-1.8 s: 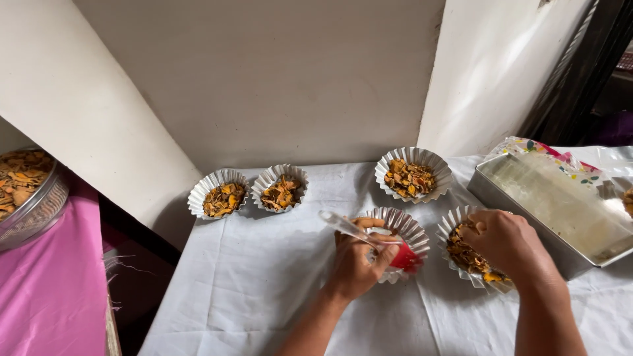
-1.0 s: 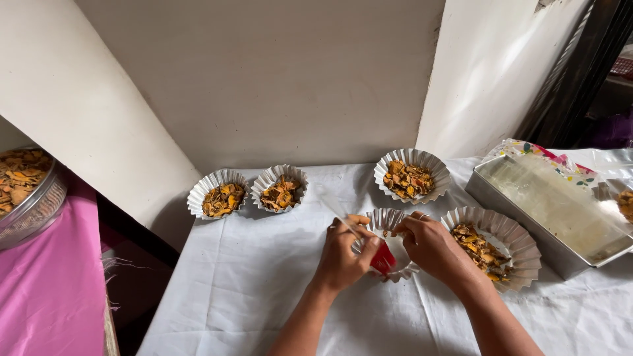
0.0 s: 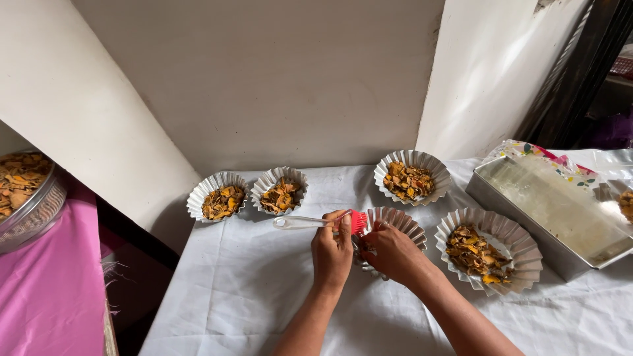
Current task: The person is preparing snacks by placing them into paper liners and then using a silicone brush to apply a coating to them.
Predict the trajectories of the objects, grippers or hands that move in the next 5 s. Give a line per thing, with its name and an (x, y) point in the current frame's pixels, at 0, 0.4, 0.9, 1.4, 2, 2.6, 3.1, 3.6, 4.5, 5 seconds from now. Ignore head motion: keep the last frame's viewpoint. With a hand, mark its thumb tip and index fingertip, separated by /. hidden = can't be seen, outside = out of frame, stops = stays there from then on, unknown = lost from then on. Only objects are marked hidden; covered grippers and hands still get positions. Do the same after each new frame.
red silicone brush with clear handle: (322, 222) (321, 224) (320, 221) (320, 221) (322, 222) (322, 221) (315, 229) (319, 226) (307, 218) (314, 220)
empty fluted metal tin: (390, 242) (390, 242) (390, 242) (390, 242) (390, 242) (390, 242) (390, 242) (390, 242) (401, 295) hidden
left hand: (348, 216)/(347, 212) (344, 215)/(342, 210) (336, 214)/(343, 211) (345, 219)/(352, 221) (347, 216)/(349, 213) (345, 215)/(346, 210) (340, 220)/(342, 211) (345, 222)/(350, 215) (331, 214)/(338, 214) (336, 216)/(342, 215)
right hand: (364, 258)/(363, 248) (368, 254)/(365, 252) (383, 229)/(382, 224) (449, 225)/(442, 222) (389, 241)/(392, 245) (365, 255)/(368, 256) (375, 220)/(374, 222) (466, 224)/(465, 228) (415, 340)/(421, 340) unknown

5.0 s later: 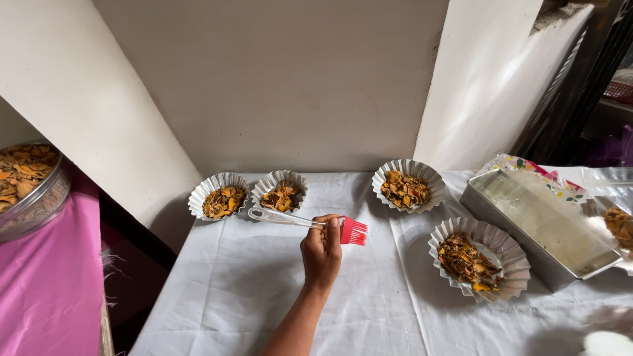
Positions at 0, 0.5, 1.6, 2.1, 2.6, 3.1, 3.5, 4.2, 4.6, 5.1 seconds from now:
red silicone brush with clear handle: (311, 223) (305, 225) (249, 181) (244, 180) (264, 212) (261, 253) (232, 244) (203, 246) (215, 265) (267, 240)
large fluted tin of snacks: (479, 259) (479, 259) (387, 272) (386, 269) (410, 262) stops
small fluted tin of snacks: (220, 198) (220, 198) (220, 198) (220, 198) (220, 198) (220, 198) (220, 198) (209, 221) (207, 248) (208, 248)
small fluted tin of snacks: (279, 194) (279, 194) (279, 194) (279, 194) (279, 192) (274, 223) (273, 250) stops
left hand: (333, 220)/(338, 220) (330, 222)/(335, 219) (228, 197)/(230, 187) (235, 195)/(233, 187) (259, 215)/(264, 217) (264, 250)/(266, 256) (247, 241)/(248, 235) (208, 246)/(203, 251) (214, 271)/(204, 285) (265, 242)/(265, 248)

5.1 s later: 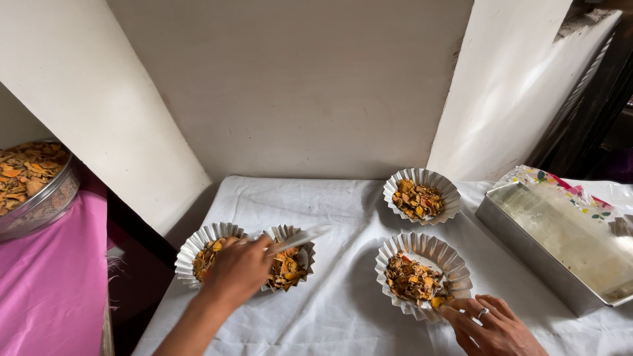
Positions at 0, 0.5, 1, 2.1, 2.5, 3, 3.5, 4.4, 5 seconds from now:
red silicone brush with clear handle: (274, 248) (246, 242) stops
clear plastic bag: hidden hidden hidden (426, 267) (414, 268) (436, 272) (470, 253) (449, 269) (444, 270)
left hand: (272, 250)/(271, 256) (235, 247)/(246, 246) (238, 253)/(241, 246) (407, 271)/(395, 233) (420, 285)/(397, 242) (427, 288)/(434, 263) (403, 284)/(407, 294) (429, 278)/(424, 261) (427, 270)/(422, 257)
right hand: (455, 326)/(443, 310) (448, 329)/(439, 311) (529, 292)/(525, 265) (471, 260)/(466, 257) (408, 289)/(427, 229) (425, 285)/(433, 240) (453, 273)/(463, 219) (433, 295)/(438, 236) (429, 295)/(434, 239)

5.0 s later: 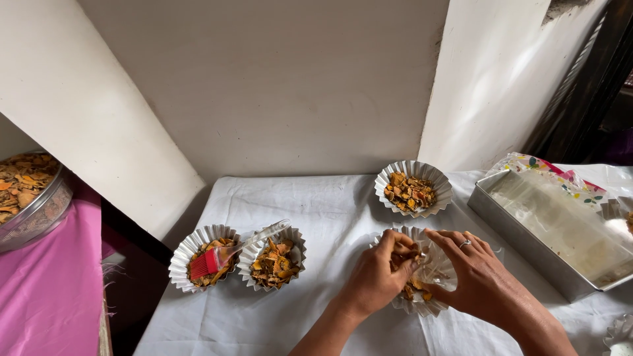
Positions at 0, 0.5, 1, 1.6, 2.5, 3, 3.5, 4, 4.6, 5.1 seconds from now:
clear plastic bag: (435, 262) (435, 262) (434, 262) (438, 262) (419, 265) (418, 262) (418, 267) (413, 280) (422, 278) (429, 279)
small fluted tin of snacks: (623, 221) (623, 221) (623, 221) (623, 221) (623, 221) (623, 221) (431, 189) (332, 173) (322, 154) (267, 196)
left hand: (417, 264)/(412, 250) (412, 260)/(416, 253) (411, 259)/(412, 258) (432, 278)/(438, 259) (401, 270)/(407, 270) (397, 273)/(403, 268) (407, 285)/(410, 282) (399, 302)/(405, 293) (406, 299)/(412, 290) (409, 305)/(417, 285)

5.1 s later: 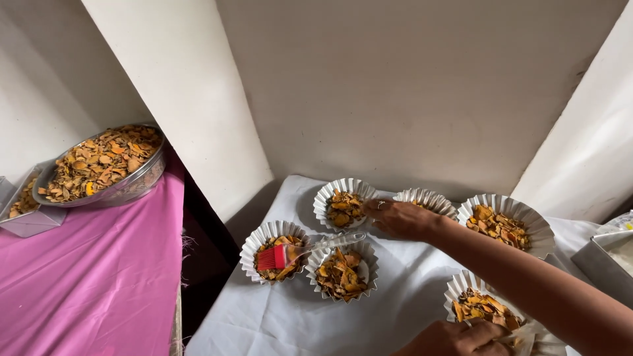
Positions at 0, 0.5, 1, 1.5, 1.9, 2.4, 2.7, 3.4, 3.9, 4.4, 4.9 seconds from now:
clear plastic bag: (524, 338) (530, 340) (536, 313) (560, 327) (558, 317) (545, 320) (539, 316) (538, 320) (538, 324) (541, 325) (545, 323)
left hand: outside/(506, 340) outside/(506, 348) (554, 349)/(545, 316) (548, 349)/(541, 309) (479, 340)/(477, 302) (480, 306)/(486, 301) (502, 291)/(504, 285) (519, 309)/(525, 281) (512, 308)/(538, 287) (528, 313)/(524, 293) outside/(552, 319)
right hand: (375, 220)/(363, 208) (422, 237)/(418, 194) (523, 344)/(536, 263) (535, 355)/(575, 288) (535, 349)/(563, 279) (520, 353)/(554, 284) (514, 353)/(554, 280) (503, 347)/(538, 284) (500, 346)/(537, 285) (501, 348)/(542, 287) (509, 350)/(549, 295)

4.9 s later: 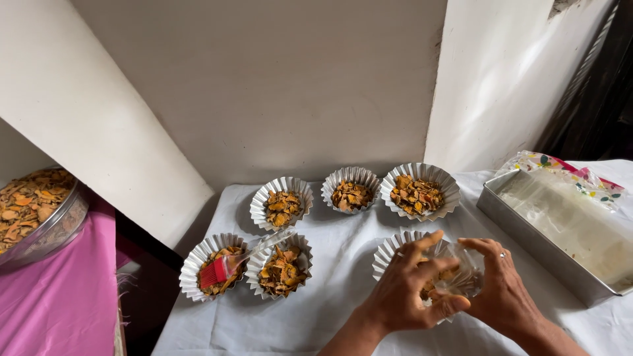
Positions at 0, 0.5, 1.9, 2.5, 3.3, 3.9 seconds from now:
clear plastic bag: (458, 270) (469, 269) (463, 263) (453, 263) (479, 255) (469, 261)
left hand: (461, 308)/(454, 266) (462, 307)/(461, 271) (432, 279)/(433, 269) (433, 249)/(425, 241) (422, 263)/(422, 248) (417, 291)/(418, 273)
right hand: (444, 300)/(465, 244) (449, 298)/(473, 241) (446, 286)/(462, 231) (435, 293)/(454, 234) (453, 284)/(487, 227) (447, 285)/(461, 230)

